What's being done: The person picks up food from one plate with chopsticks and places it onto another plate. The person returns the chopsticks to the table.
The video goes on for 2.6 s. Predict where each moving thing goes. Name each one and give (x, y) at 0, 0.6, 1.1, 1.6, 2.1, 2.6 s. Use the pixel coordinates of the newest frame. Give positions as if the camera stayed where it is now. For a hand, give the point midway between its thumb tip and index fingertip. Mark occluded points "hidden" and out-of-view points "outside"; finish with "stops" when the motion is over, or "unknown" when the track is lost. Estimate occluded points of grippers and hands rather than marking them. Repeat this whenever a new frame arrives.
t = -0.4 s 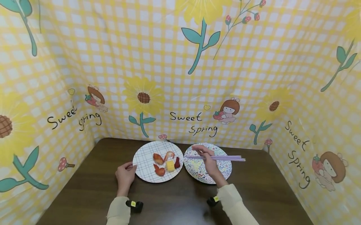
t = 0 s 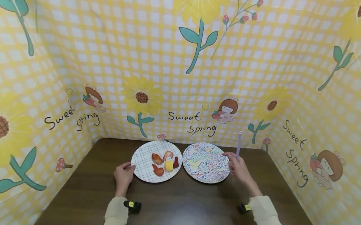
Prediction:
pair of light purple chopsticks: (239, 149) (238, 167) (237, 169) (240, 168) stops
right hand: (220, 154) (236, 172) stops

